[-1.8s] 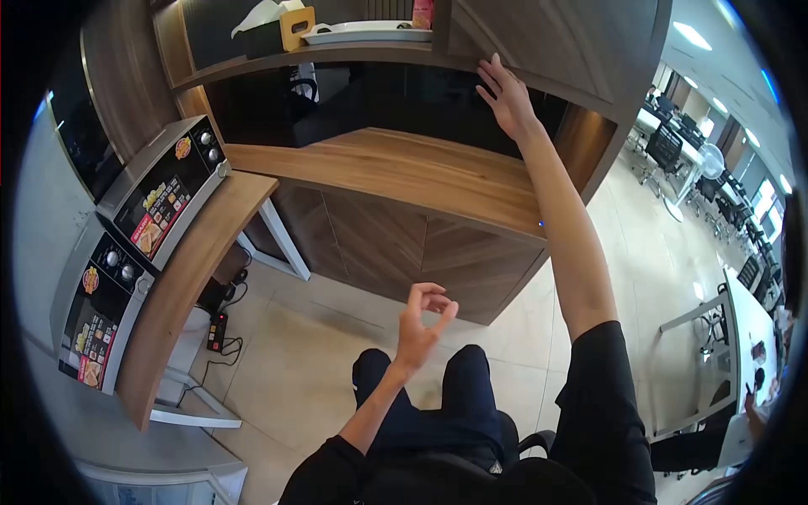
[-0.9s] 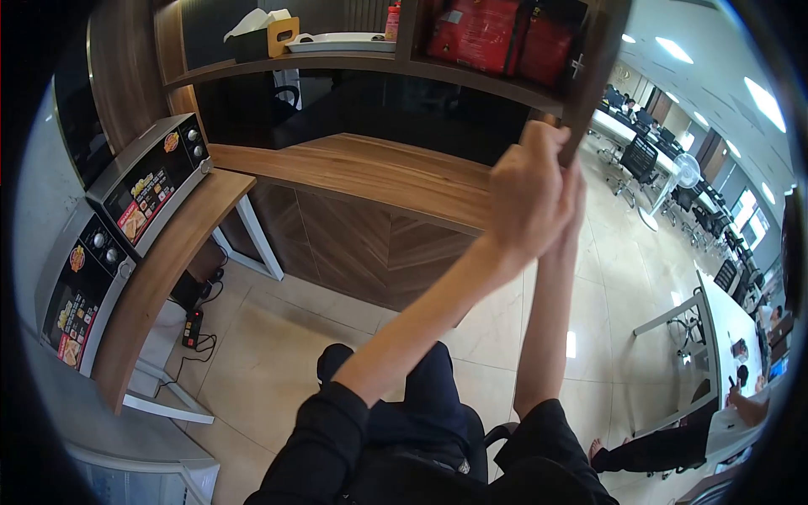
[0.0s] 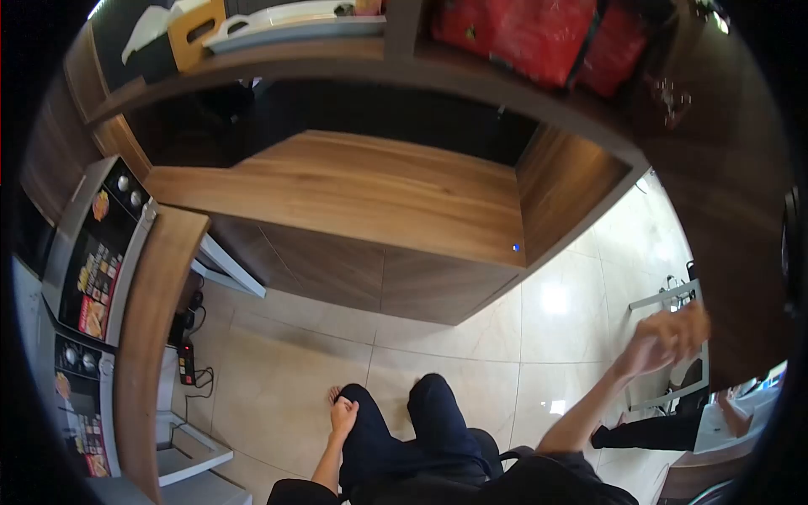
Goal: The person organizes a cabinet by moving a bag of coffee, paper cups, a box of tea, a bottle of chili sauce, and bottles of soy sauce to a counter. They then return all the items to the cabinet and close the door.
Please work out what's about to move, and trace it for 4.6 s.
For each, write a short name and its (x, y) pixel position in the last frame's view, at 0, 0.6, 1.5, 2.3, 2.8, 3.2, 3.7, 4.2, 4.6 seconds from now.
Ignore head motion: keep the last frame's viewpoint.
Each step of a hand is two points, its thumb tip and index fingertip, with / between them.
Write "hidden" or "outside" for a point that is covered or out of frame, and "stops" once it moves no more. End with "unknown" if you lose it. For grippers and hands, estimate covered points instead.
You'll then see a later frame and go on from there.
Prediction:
crumpled red coffee bag: (518, 32) (518, 32) (575, 100) (314, 376) (163, 399) (99, 347) (102, 335) stops
red and black G7 coffee bag: (616, 50) (616, 50) (616, 50) (616, 50) (616, 50) (616, 50) (616, 50) (616, 50) (580, 33)
left hand: (356, 401)/(348, 404) (429, 293)/(413, 262) (581, 78)/outside (255, 414)/(220, 413) (145, 430)/(133, 444) (94, 381)/(90, 381) (155, 395)/(152, 390) (466, 114)/(454, 60) (549, 48)/(504, 11)
right hand: (709, 318)/(702, 341) (567, 89)/(608, 85) (599, 150)/(616, 134) (358, 379)/(341, 351) (169, 390)/(159, 366) (113, 323)/(115, 317) (293, 308)/(301, 299) (589, 89)/(615, 82) (597, 82)/(629, 85)

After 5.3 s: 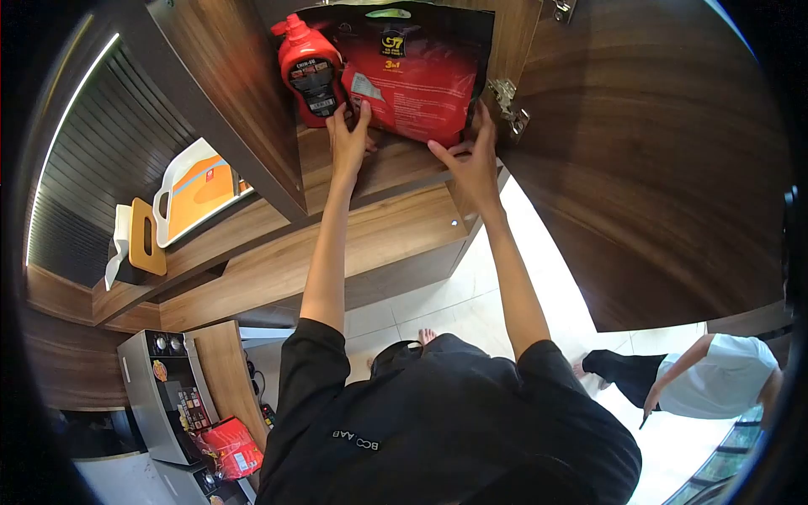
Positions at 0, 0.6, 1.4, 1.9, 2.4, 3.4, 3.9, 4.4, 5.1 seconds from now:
red and black G7 coffee bag: (414, 76) (456, 277) (321, 269) (322, 257) (328, 236) stops
opened clear bag of paper cups: (387, 59) (387, 59) (387, 59) (387, 59) (387, 59) (388, 61) (395, 118) (377, 284) (297, 318)
left hand: (365, 103)/(350, 105) (366, 277)/(354, 239) (318, 294)/(307, 291) (313, 265)/(315, 268) (387, 262)/(382, 259) (392, 90)/(354, 76) (410, 188)/(356, 151) (397, 331)/(382, 315) (313, 341)/(294, 339)
right hand: (433, 145)/(478, 107) (467, 280)/(478, 242) (337, 254)/(333, 245) (345, 254)/(348, 233) (407, 236)/(401, 209) (408, 89)/(427, 66) (427, 162)/(439, 115) (411, 288)/(399, 236) (317, 317)/(306, 295)

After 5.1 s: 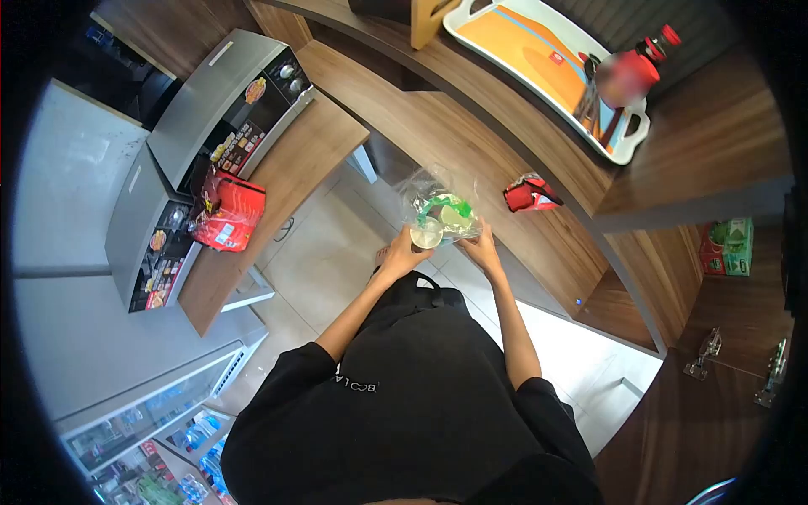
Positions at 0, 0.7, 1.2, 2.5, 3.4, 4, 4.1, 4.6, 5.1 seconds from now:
opened clear bag of paper cups: (441, 217) (451, 144) stops
stacked green and red Cozy tea boxes: (728, 247) (728, 247) (728, 247) (728, 247) (731, 250) (726, 236) (724, 234) (703, 273) (628, 322)
left hand: (432, 251)/(416, 226) (431, 155)/(426, 126) (421, 156)/(420, 140) (708, 273)/(709, 241) (699, 276)/(708, 240) (701, 264)/(702, 225) (699, 264)/(700, 227) (672, 311)/(680, 272) (569, 329)/(596, 293)
right hand: (456, 239)/(469, 214) (448, 163)/(466, 158) (455, 192)/(472, 182) (692, 269)/(706, 269) (689, 275)/(703, 265) (698, 278)/(710, 268) (705, 283)/(715, 272) (719, 305)/(712, 280) (651, 337)/(650, 315)

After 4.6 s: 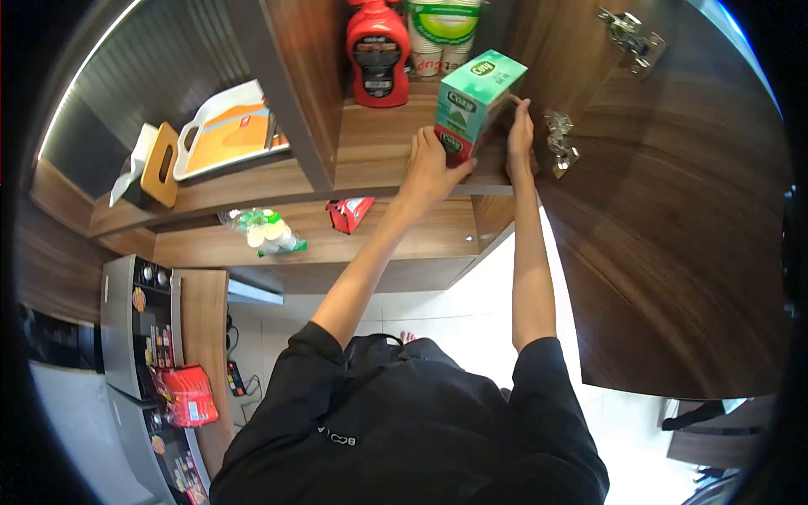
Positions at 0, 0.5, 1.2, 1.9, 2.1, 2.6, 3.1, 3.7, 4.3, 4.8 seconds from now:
stacked green and red Cozy tea boxes: (476, 104) (402, 221) (218, 330) (191, 348) (193, 353) stops
red chili sauce bottle: (377, 54) (377, 54) (377, 54) (377, 54) (377, 54) (377, 54) (377, 54) (377, 54) (382, 61) (396, 135)
left hand: (472, 161)/(440, 132) (368, 277)/(334, 236) (238, 368)/(212, 355) (209, 368)/(192, 366) (215, 368)/(198, 369) (261, 390)/(250, 385) (342, 286)/(339, 263) (394, 119)/(338, 89) (400, 116)/(354, 83) (414, 215)/(361, 166)
right hand: (527, 100)/(508, 96) (462, 202)/(455, 188) (242, 300)/(244, 291) (186, 318)/(197, 321) (200, 322)/(208, 324) (339, 361)/(343, 359) (375, 287)/(377, 271) (395, 111)/(427, 84) (386, 100)/(413, 78) (391, 187)/(421, 147)

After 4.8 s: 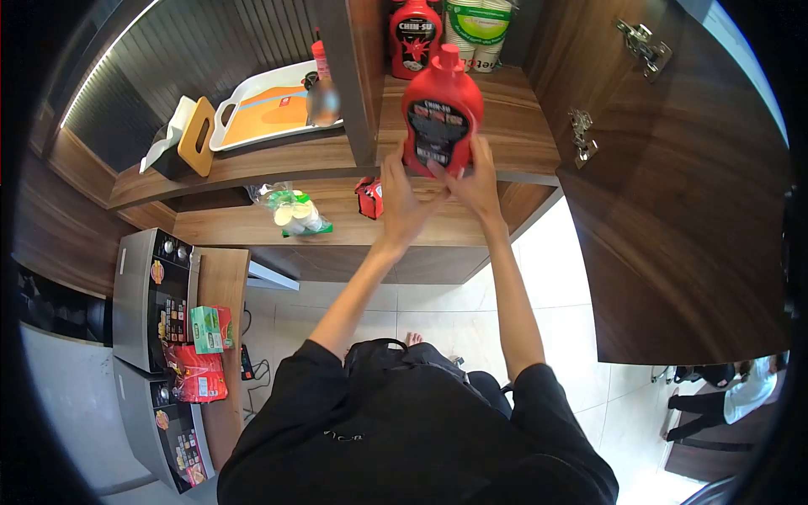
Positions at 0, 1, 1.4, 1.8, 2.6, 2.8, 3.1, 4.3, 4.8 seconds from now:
red chili sauce bottle: (441, 117) (240, 318) (211, 283) (206, 274) stops
sealed green-label pack of paper cups: (477, 30) (477, 30) (477, 30) (477, 30) (477, 30) (477, 30) (477, 30) (489, 62) (450, 270)
left hand: (450, 193)/(406, 144) (253, 325)/(239, 312) (225, 293)/(207, 284) (209, 278)/(198, 285) (296, 242)/(280, 227) (351, 221)/(338, 203) (472, 129)/(457, 107) (484, 115)/(445, 63) (451, 294)/(406, 223)
right hand: (431, 166)/(459, 132) (257, 313)/(243, 305) (219, 281)/(209, 277) (220, 271)/(214, 263) (298, 238)/(300, 230) (356, 214)/(358, 204) (469, 113)/(482, 98) (490, 99)/(516, 89) (449, 290)/(462, 259)

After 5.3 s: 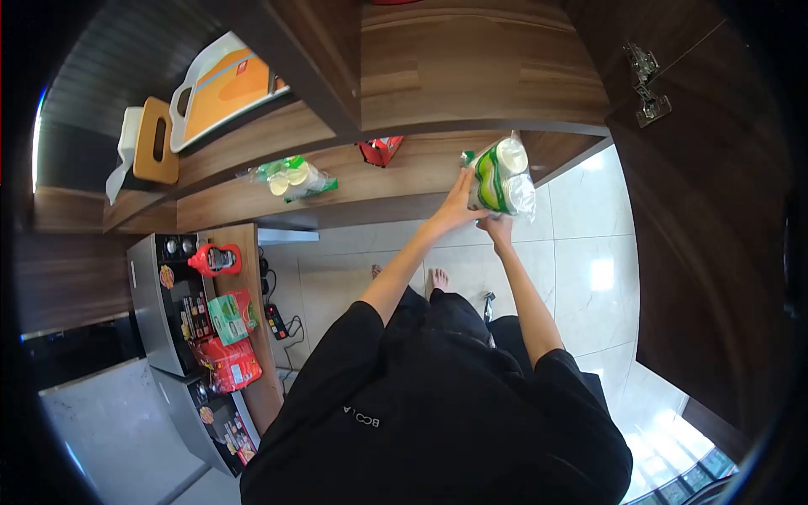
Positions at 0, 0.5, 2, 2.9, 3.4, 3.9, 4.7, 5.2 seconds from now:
sealed green-label pack of paper cups: (500, 178) (514, 150) (505, 150) stops
red chili sauce bottle: outside outside outside (468, 49) (409, 247) (351, 203) (350, 174) (350, 174)
left hand: (487, 214)/(469, 167) (440, 258)/(428, 227) outside (462, 125)/(408, 88) (404, 272)/(385, 243) (350, 223)/(336, 205) (350, 205)/(338, 188) (360, 191)/(339, 185)
right hand: (477, 214)/(479, 209) (498, 158)/(519, 152) outside (464, 120)/(482, 90) (421, 262)/(413, 235) (354, 214)/(350, 192) (361, 231)/(367, 210) (423, 198)/(426, 190)

